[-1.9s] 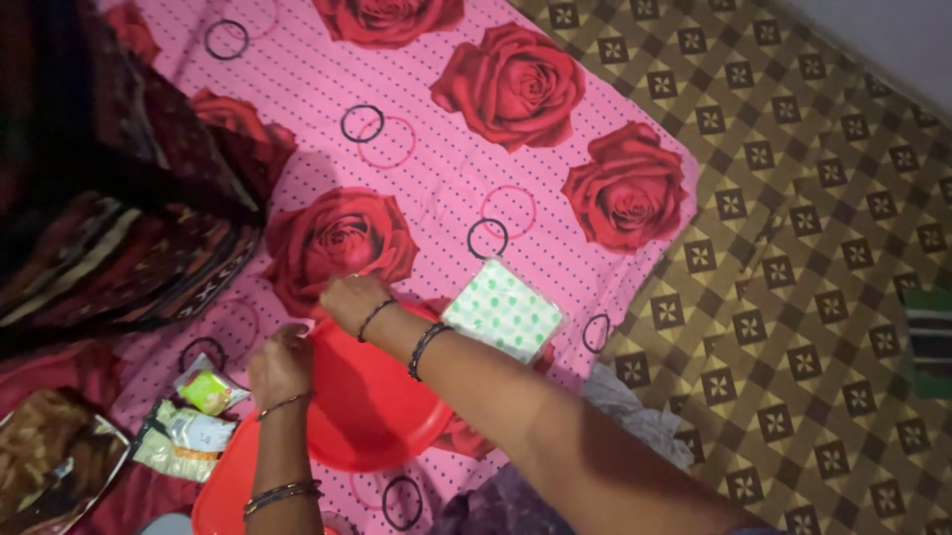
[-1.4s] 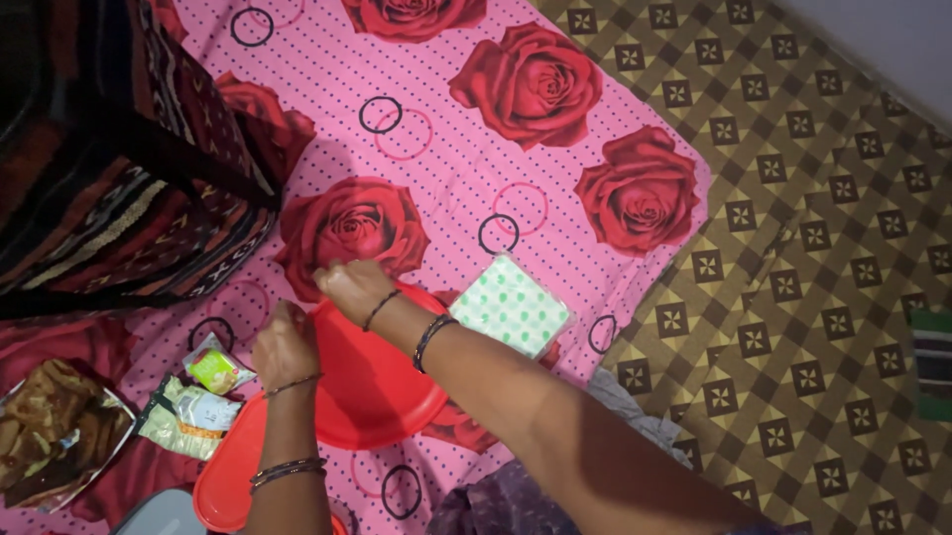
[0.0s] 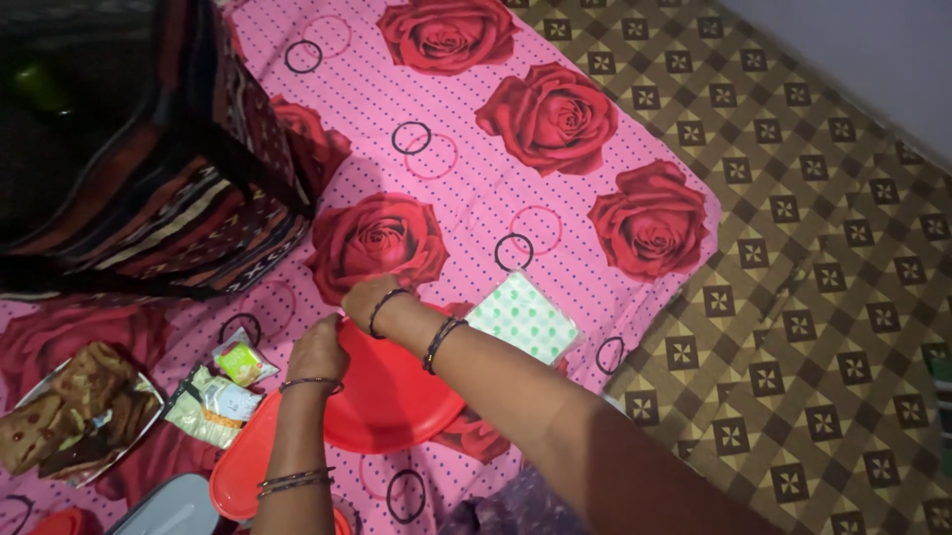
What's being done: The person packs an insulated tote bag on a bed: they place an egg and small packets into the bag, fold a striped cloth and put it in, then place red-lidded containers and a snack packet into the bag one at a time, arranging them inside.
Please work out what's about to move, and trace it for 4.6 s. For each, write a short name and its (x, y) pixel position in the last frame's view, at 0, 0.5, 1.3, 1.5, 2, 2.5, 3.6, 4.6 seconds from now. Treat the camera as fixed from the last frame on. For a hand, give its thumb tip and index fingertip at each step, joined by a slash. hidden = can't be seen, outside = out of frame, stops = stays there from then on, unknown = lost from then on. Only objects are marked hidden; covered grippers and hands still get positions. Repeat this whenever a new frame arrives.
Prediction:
stack of red plastic plates: (381, 377) (372, 378) (364, 347) (363, 339) (353, 359) (352, 370) (351, 396) (343, 390)
left hand: (330, 343)/(339, 317) (319, 353)/(328, 322) (299, 349)/(305, 307) (296, 346)/(303, 304) (278, 368)/(284, 318) (264, 389)/(268, 326) (271, 420)/(266, 352) (273, 407)/(265, 353)
right hand: (356, 317)/(358, 311) (362, 328)/(351, 315) (322, 303)/(325, 294) (317, 292)/(322, 290) (315, 303)/(316, 305) (308, 315)/(310, 314) (310, 338)/(311, 335) (315, 352)/(314, 349)

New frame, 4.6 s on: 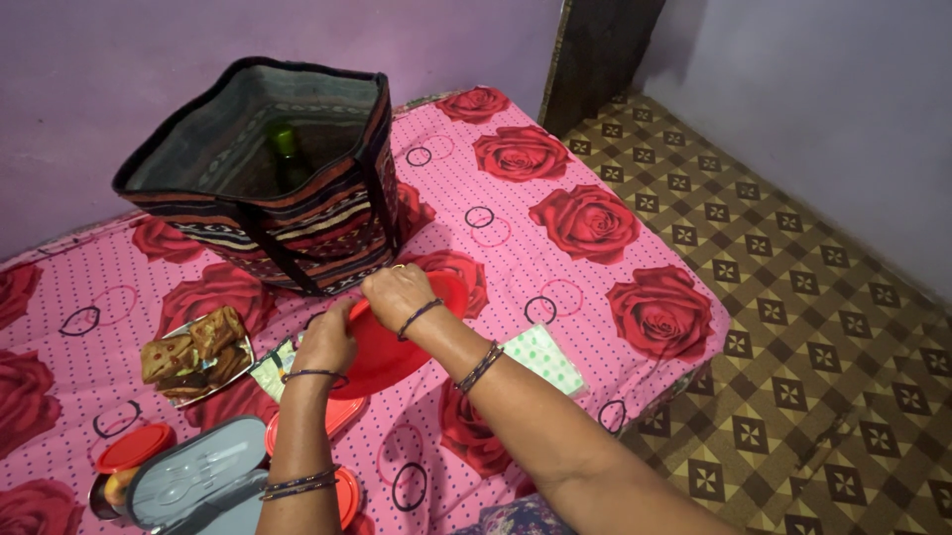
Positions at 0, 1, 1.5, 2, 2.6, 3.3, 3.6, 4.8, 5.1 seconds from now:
stack of red plastic plates: (391, 336) (393, 344) (389, 342) (368, 322) (320, 296) (229, 128) (215, 115) (195, 138) (204, 146)
left hand: (344, 333)/(351, 299) (351, 340)/(351, 308) (350, 340)/(352, 311) (327, 328)/(335, 295) (294, 313)/(307, 272) (158, 157)/(169, 122) (179, 150)/(169, 126) (167, 150)/(164, 147) (165, 155)/(168, 152)
right hand: (384, 298)/(383, 298) (382, 302)/(380, 303) (378, 302)/(377, 305) (357, 292)/(358, 294) (338, 271)/(323, 271) (280, 88)/(267, 91) (254, 72)/(249, 77) (207, 104)/(208, 105) (216, 114)/(214, 114)

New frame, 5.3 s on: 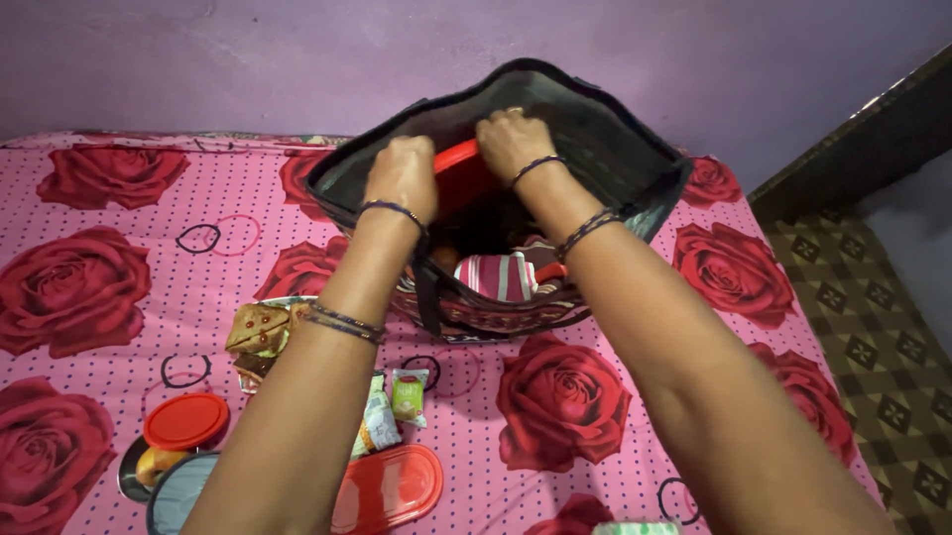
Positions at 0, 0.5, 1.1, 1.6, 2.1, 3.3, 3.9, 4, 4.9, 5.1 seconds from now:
stack of red plastic plates: (460, 174) (490, 182) (487, 192) (489, 193) (490, 193) (483, 207) stops
left hand: (416, 166)/(423, 164) (461, 172)/(464, 167) (458, 224)/(457, 214) (458, 220)/(459, 214) (472, 199)/(468, 166) (451, 499)/(480, 438) outside/(438, 526) outside (389, 508)/(396, 498) (374, 464)/(374, 449)
right hand: (491, 138)/(491, 133) (508, 147)/(508, 144) (522, 198)/(525, 158) (526, 222)/(516, 171) (504, 213)/(512, 201) (490, 484)/(490, 455) outside outside (394, 514)/(399, 506) (382, 463)/(392, 450)

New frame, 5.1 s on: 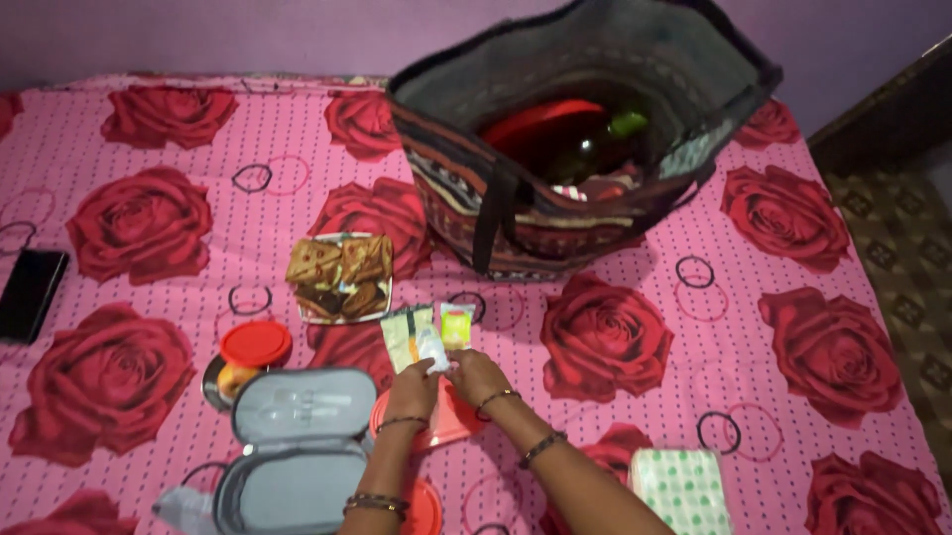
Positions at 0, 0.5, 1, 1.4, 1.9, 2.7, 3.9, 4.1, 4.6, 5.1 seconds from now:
small lime-green and white packet: (457, 327) (460, 328) (452, 330) (456, 323) (473, 311) (516, 189) (605, 127) (610, 151) hidden hidden
green and yellow snack packet: (414, 339) (416, 341) (423, 345) (427, 337) (426, 338) (453, 405) stops
left hand: (437, 374)/(435, 362) (412, 338)/(382, 329) (421, 340)/(419, 341) (422, 338)/(420, 341) (420, 334)/(405, 336) (503, 204)/(494, 171) (602, 128)/(593, 133) (620, 142)/(593, 139) (613, 126)/(595, 84) (557, 254)/(546, 204)
right hand: (446, 371)/(454, 362) (460, 329)/(480, 317) (448, 330)/(460, 321) (455, 327)/(466, 323) (491, 324)/(490, 318) (599, 200)/(598, 177) (635, 115)/(658, 89) (638, 120)/(657, 103) (644, 95)/(658, 75) (589, 222)/(596, 198)

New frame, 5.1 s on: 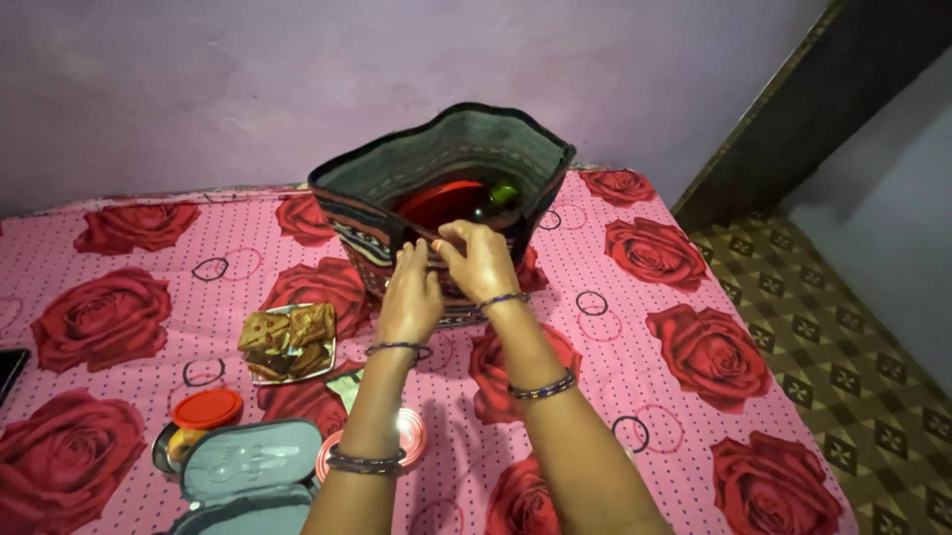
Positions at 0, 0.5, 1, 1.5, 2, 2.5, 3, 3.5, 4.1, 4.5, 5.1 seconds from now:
green and yellow snack packet: (350, 389) (350, 389) (350, 389) (336, 394) (341, 392) (322, 363) (309, 303) (336, 332) (397, 339) (423, 381) (433, 376)
left hand: (430, 275)/(418, 241) (379, 375)/(369, 353) (339, 424)/(334, 405) (344, 421)/(328, 419) (357, 422)/(351, 414) (350, 398)/(351, 391) (369, 325)/(358, 303) (372, 306)/(358, 280) (349, 295)/(354, 278) (380, 305)/(396, 299) (358, 308)/(405, 301)
right hand: (439, 244)/(444, 229) (444, 346)/(447, 336) (412, 389)/(418, 384) (390, 415)/(398, 414) (381, 422)/(394, 418) (369, 389)/(374, 386) (390, 319)/(389, 308) (415, 329)/(411, 309) (476, 313)/(492, 251) (453, 360)/(438, 312) (465, 334)/(473, 307)

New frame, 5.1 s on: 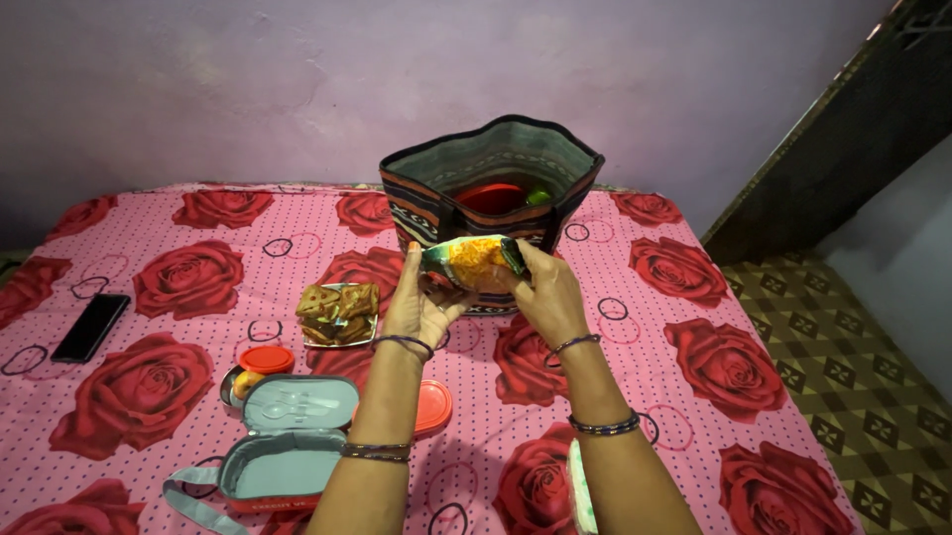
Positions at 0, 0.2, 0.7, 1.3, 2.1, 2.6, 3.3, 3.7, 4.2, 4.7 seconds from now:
green and yellow snack packet: (473, 263) (472, 266) (476, 256) (476, 280) (495, 232) (485, 197) (488, 235) (489, 232) (504, 236) (486, 154)
left hand: (410, 249)/(447, 256) (415, 248)/(445, 257) (454, 236)/(450, 264) (491, 249)/(455, 247) (456, 266)/(464, 252) (428, 209)/(435, 207) (473, 252)/(476, 237) (465, 243)/(469, 231) (495, 245)/(493, 217) (475, 170)/(474, 165)
right hand: (496, 270)/(504, 251) (495, 269)/(505, 248) (532, 230)/(517, 248) (479, 299)/(486, 251) (515, 212)/(522, 198) (539, 187)/(536, 183) (521, 203)/(515, 200) (519, 210)/(509, 213) (514, 212)/(516, 214) (508, 193)/(510, 175)

